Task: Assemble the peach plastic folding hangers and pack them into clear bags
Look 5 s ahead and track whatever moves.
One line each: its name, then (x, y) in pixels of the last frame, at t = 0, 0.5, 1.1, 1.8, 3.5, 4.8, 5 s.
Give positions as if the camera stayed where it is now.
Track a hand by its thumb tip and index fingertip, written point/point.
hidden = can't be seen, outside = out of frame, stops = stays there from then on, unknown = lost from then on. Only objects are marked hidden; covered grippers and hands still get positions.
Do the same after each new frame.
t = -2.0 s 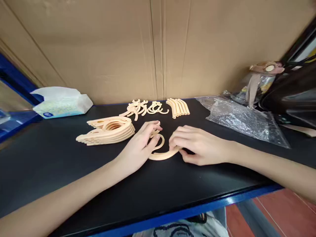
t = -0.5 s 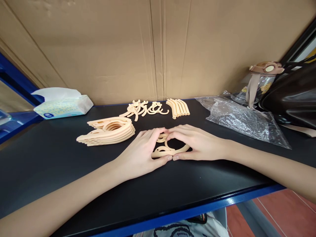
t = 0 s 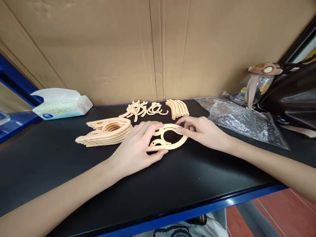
folded peach hanger: (166, 137) (164, 136) (164, 138) (114, 113) (107, 120) (104, 122) (104, 122)
left hand: (164, 149)/(165, 129) (165, 150)/(165, 125) (168, 154)/(168, 126) (117, 115)/(126, 103) (109, 129)/(116, 111) (137, 122)/(140, 106) (154, 144)/(163, 128)
right hand: (176, 130)/(177, 128) (177, 130)/(183, 135) (174, 133)/(181, 138) (176, 132)/(175, 136) (174, 134)/(173, 139) stops

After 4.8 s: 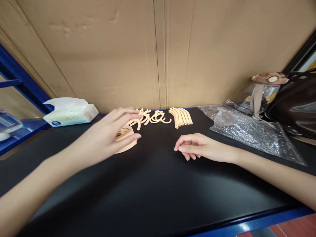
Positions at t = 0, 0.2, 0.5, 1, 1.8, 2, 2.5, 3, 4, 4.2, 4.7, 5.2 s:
curved peach hanger arm: (188, 115) (188, 115) (188, 115) (189, 115) (197, 116) (199, 115) (174, 135) (169, 148) (168, 148) (168, 148) (168, 146) (168, 145)
curved peach hanger arm: (185, 115) (185, 115) (185, 115) (186, 115) (195, 117) (197, 117) (175, 131) (169, 144) (168, 145) (168, 144) stops
left hand: (141, 136)/(145, 119) (158, 159)/(166, 142) (163, 169)/(173, 151) (163, 170)/(171, 152) (162, 169)/(170, 152) (161, 169)/(170, 152) (157, 153)/(166, 138) (156, 149)/(158, 141) (157, 153)/(159, 146) (158, 154)/(159, 147) (155, 153)/(163, 147) (155, 153)/(162, 146)
right hand: (179, 149)/(177, 153) (178, 148)/(176, 153) (188, 126)/(186, 125) (190, 126)/(187, 124) (204, 122)/(202, 119) (207, 119)/(205, 116) (191, 138)/(192, 142) (185, 148)/(180, 150) (184, 148)/(177, 150) (184, 146)/(176, 148) (182, 144)/(176, 146) (180, 145)/(175, 146)

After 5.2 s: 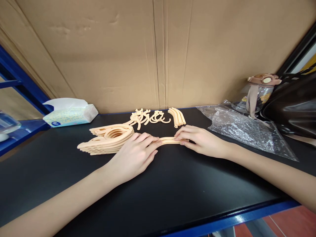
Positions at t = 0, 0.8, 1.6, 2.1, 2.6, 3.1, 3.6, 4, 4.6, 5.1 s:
peach hanger hook: hidden hidden (155, 116) (155, 115) (158, 148) (158, 161) (160, 164) (160, 163) (159, 161) (158, 160)
left hand: (156, 150)/(163, 143) (155, 152)/(162, 144) (152, 152)/(158, 144) (152, 152)/(158, 141) (151, 148)/(159, 134) (157, 155)/(166, 150) (158, 158)/(165, 156) (159, 158)/(165, 155) (156, 156)/(161, 156) (155, 151)/(159, 149)
right hand: (181, 142)/(175, 143) (182, 124)/(179, 125) (156, 119)/(158, 121) (158, 117)/(160, 120) (170, 159)/(169, 160) (170, 170)/(170, 171) (177, 169)/(175, 171) (173, 173)/(175, 163) (172, 166)/(173, 162) (172, 163)/(170, 160)

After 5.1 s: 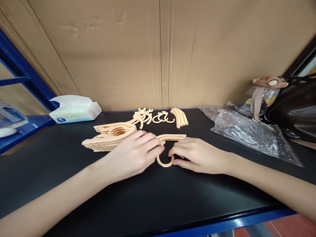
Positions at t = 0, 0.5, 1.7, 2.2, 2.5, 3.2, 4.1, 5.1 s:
pair of peach hanger end pieces: hidden (138, 116) (140, 116) (141, 115) (142, 114) (190, 131) (176, 147) (175, 147)
right hand: (175, 163)/(173, 160) (176, 162)/(173, 159) (180, 161)/(175, 158) (180, 161)/(176, 158) (181, 161)/(177, 158) (190, 129)/(194, 143) (178, 146)/(182, 151) (179, 153)/(173, 149)

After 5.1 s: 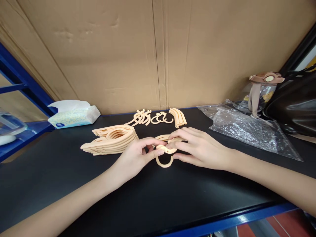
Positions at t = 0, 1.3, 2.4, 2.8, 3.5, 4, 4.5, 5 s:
peach hanger hook: (159, 163) (170, 162) (157, 162) (158, 168) (161, 174) (166, 152) (183, 120) (184, 121)
pair of peach hanger end pieces: (171, 147) (182, 149) (187, 149) stops
left hand: (166, 150)/(167, 148) (168, 163)/(171, 163) (160, 157)/(150, 159) (158, 159)/(150, 165) (164, 160)/(158, 169) (164, 150)/(162, 168) (156, 145)/(154, 145) (156, 147)/(154, 148)
right hand: (176, 153)/(170, 149) (182, 151)/(187, 153) (184, 133)/(185, 136) (183, 134)/(184, 139) (175, 161)/(169, 156) (175, 149)/(176, 149) (178, 130)/(184, 135) (180, 129)/(185, 135)

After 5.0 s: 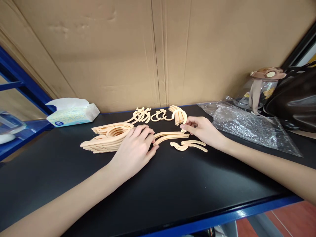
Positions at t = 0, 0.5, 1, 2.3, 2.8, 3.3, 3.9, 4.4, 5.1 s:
curved peach hanger arm: (169, 136) (168, 133) (159, 138) (156, 148) (159, 156) (164, 154) (167, 156) stops
peach hanger hook: (185, 117) (186, 113) (183, 116) (179, 127) (178, 127) (178, 128) (176, 131) stops
left hand: (156, 144)/(154, 145) (154, 137)/(152, 137) (146, 123)/(147, 127) (168, 147)/(168, 143) (167, 156)/(155, 163) (171, 156)/(158, 162) (169, 160)/(163, 165) (170, 157)/(168, 158) (167, 157)/(175, 146)
right hand: (180, 126)/(185, 131) (180, 123)/(185, 128) (180, 126)/(180, 131) (176, 135)/(180, 137) (176, 135)/(178, 135) (178, 135)/(172, 129) (175, 138)/(169, 132) (175, 139)/(173, 136) (175, 139)/(172, 128)

